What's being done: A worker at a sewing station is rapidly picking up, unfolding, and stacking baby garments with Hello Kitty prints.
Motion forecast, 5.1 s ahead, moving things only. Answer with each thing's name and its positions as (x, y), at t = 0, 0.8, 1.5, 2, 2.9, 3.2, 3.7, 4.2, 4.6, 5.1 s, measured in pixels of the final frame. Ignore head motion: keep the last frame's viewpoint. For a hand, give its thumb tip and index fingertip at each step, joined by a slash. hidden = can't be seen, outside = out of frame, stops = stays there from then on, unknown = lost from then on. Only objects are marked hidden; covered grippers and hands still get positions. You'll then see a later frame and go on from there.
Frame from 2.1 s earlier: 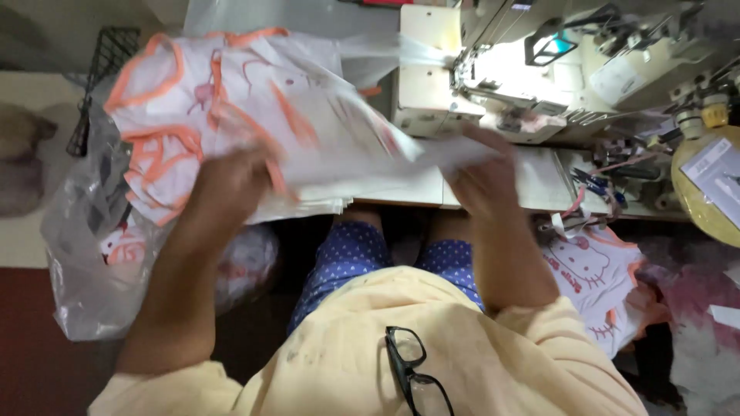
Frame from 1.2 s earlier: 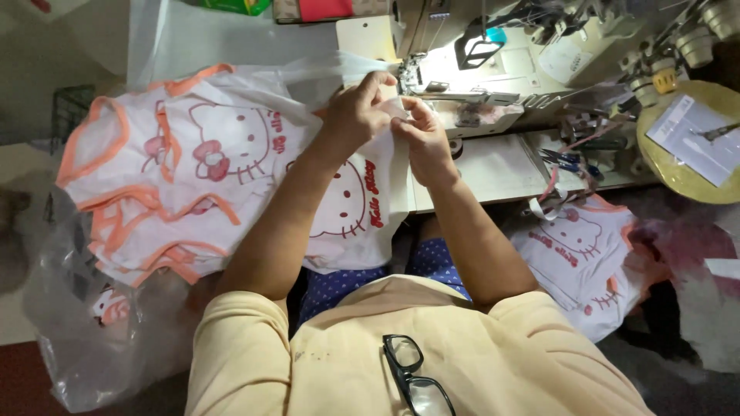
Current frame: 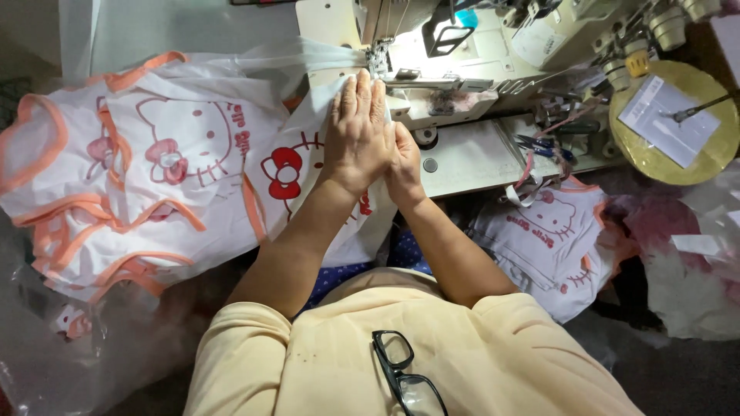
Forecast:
white Hello Kitty baby top with orange trim: (314, 176) (330, 145) (330, 114) (327, 115) (328, 101) (329, 90) (312, 79) (308, 63) (304, 50) (304, 50)
left hand: (389, 123)/(379, 81) (279, 143)/(292, 135) (281, 102)/(293, 84) (326, 205)/(342, 186) (312, 157)/(327, 121) (282, 107)/(300, 87) (374, 114)/(381, 93) unknown
right hand: (388, 124)/(379, 139) (383, 123)/(378, 135) (384, 121)/(389, 142) (391, 120)/(385, 133) (389, 121)/(386, 133) (382, 121)/(390, 139) (383, 116)/(390, 140) (364, 141)/(365, 151) (306, 169)/(299, 165) (258, 143)/(262, 140)

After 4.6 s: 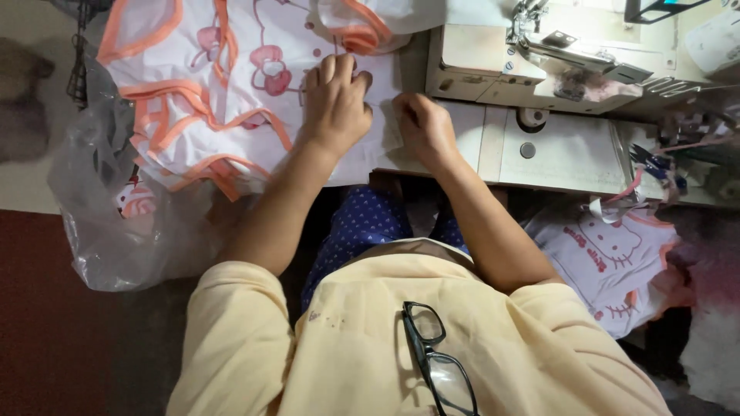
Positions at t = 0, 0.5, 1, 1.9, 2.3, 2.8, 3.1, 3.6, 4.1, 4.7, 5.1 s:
white Hello Kitty baby top with orange trim: (260, 55) (256, 59) (260, 55) (422, 182) (411, 153) (418, 142) (423, 141) (409, 125) (426, 121) (434, 82) (427, 69)
left hand: (355, 101)/(358, 84) (341, 73)/(339, 68) (349, 89)/(353, 87) (339, 153)/(338, 165) (370, 57)/(381, 51) (489, 53)/(508, 54) (506, 38)/(524, 46) (518, 86)/(527, 39) (422, 118)/(438, 103) (408, 20)/(443, 2) (383, 183)/(394, 177)
right hand: (406, 115)/(400, 109) (374, 73)/(378, 71) (387, 67)/(393, 71) (605, 105)/(599, 126) (516, 77)/(516, 74) (514, 89)/(518, 84) (523, 79)/(507, 96) (515, 90)/(497, 102) (509, 86)/(497, 97) (512, 84)/(505, 103) (507, 90)/(496, 97)

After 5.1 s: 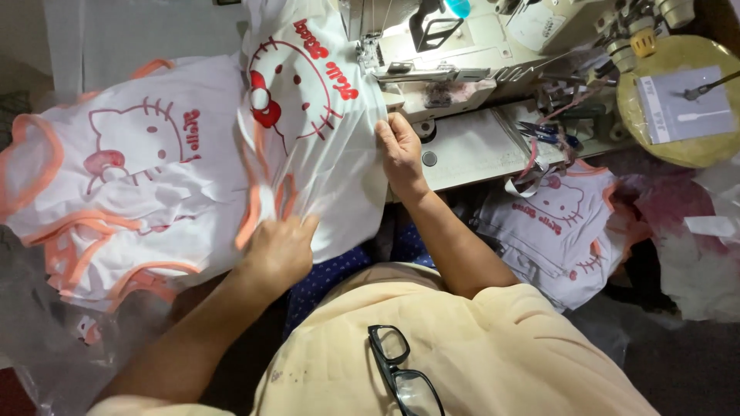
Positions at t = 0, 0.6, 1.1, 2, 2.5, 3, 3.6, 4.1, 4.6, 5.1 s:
white Hello Kitty baby top with orange trim: (314, 121) (327, 127) (328, 128) (322, 113) (323, 89) (314, 77) (288, 87) (269, 93) stops
white Hello Kitty baby top with orange trim: (125, 144) (125, 144) (125, 144) (125, 144) (125, 144) (125, 144) (125, 144) (134, 154) (157, 166) (137, 161)
left hand: (305, 238)/(314, 228) (315, 197)/(325, 184) (311, 196)/(322, 188) (289, 129)/(303, 117) (267, 69)/(280, 57) (382, 127)/(385, 102) (276, 129)/(280, 129) (212, 200)/(214, 197) unknown
right hand: (383, 121)/(377, 130) (390, 145)/(392, 132) (399, 145)/(388, 150) (385, 119)/(383, 132) (382, 117)/(388, 137) (384, 112)/(390, 136) (378, 134)/(381, 145) (316, 167)/(317, 173) (231, 161)/(204, 136) (244, 150)/(233, 148)

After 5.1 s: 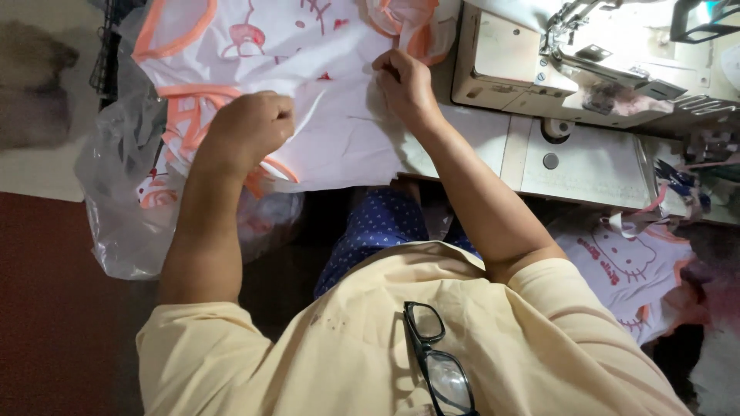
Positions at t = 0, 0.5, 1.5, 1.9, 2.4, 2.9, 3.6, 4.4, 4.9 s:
white Hello Kitty baby top with orange trim: (410, 23) (412, 1) outside stops
white Hello Kitty baby top with orange trim: (277, 46) (268, 30) (281, 43) (276, 42) (494, 210) outside (645, 230) (462, 145) (470, 141)
left hand: (279, 119)/(282, 123) (328, 51)/(326, 45) (343, 109)/(341, 108) (334, 101)/(327, 93) (459, 241)/(480, 158) (639, 277)/(642, 279) (518, 118)/(523, 96) (537, 56)/(559, 27) (547, 41)/(562, 46)
right hand: (386, 76)/(377, 70) (386, 76)/(381, 18) (457, 87)/(453, 93) (361, 95)/(352, 75) (586, 185)/(566, 168) outside outside (536, 72)/(550, 52) (561, 82)/(539, 87)

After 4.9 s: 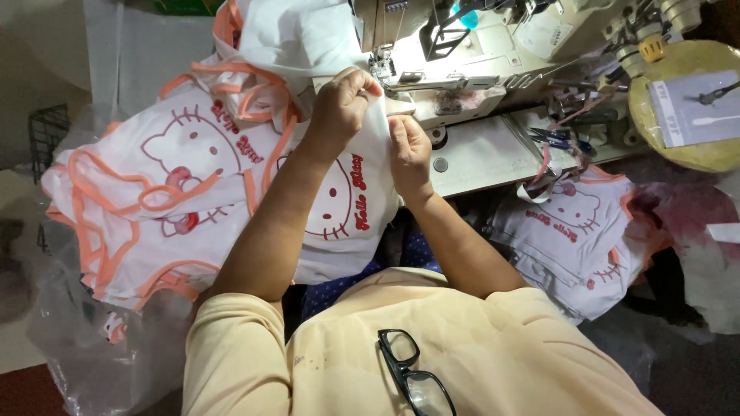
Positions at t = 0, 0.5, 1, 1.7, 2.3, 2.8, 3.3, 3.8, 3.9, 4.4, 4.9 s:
white Hello Kitty baby top with orange trim: (335, 199) (321, 188) (318, 187) (338, 167) (326, 133) (338, 126) (341, 119) (338, 106) (339, 100) (322, 87) (304, 90)
left hand: (363, 98)/(376, 97) (377, 127)/(384, 107) (388, 128)/(380, 90) (306, 173)/(313, 161) (274, 101)/(291, 85) (325, 213)/(337, 203) (330, 202)/(346, 179) (321, 148)/(326, 124) (316, 137)/(320, 114) (359, 123)/(354, 90) (374, 130)/(380, 109)
right hand: (395, 121)/(382, 130) (397, 141)/(397, 135) (389, 138)/(386, 147) (391, 131)/(386, 142) (392, 130)/(388, 143) (395, 128)/(390, 141) (394, 123)/(390, 137) (395, 124)/(390, 135) (394, 124)/(390, 136) (390, 122)/(396, 142) (393, 121)/(403, 146)

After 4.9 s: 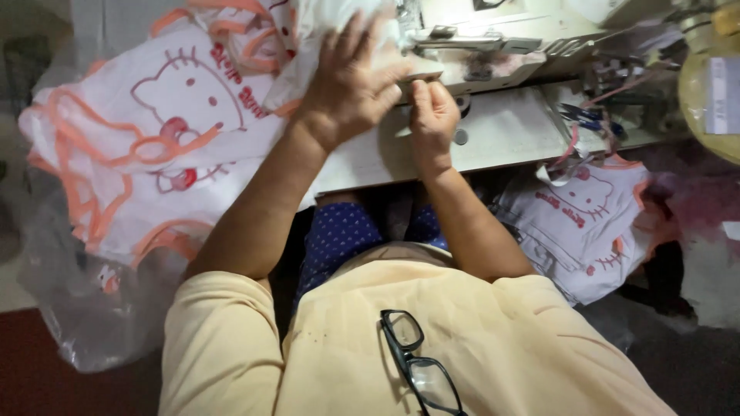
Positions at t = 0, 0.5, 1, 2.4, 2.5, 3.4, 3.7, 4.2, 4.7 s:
white Hello Kitty baby top with orange trim: (318, 40) (288, 45) (313, 15) stops
white Hello Kitty baby top with orange trim: (162, 113) (162, 113) (155, 126) (221, 181) (280, 265) (342, 159) (343, 156) (326, 143) (324, 141)
left hand: (400, 93)/(408, 69) (265, 102)/(272, 84) (212, 142)/(214, 140) (53, 302)/(107, 282) outside/(181, 405) (392, 70)/(403, 49) (385, 58)/(406, 52) (406, 73)/(404, 65) (415, 83)/(405, 42)
right hand: (420, 85)/(428, 114) (378, 120)/(380, 132) (264, 124)/(248, 123) (379, 111)/(377, 104) (473, 137)/(497, 112) (412, 87)/(423, 68) (425, 82)/(416, 81) (407, 100)/(407, 110) (417, 84)/(406, 102)

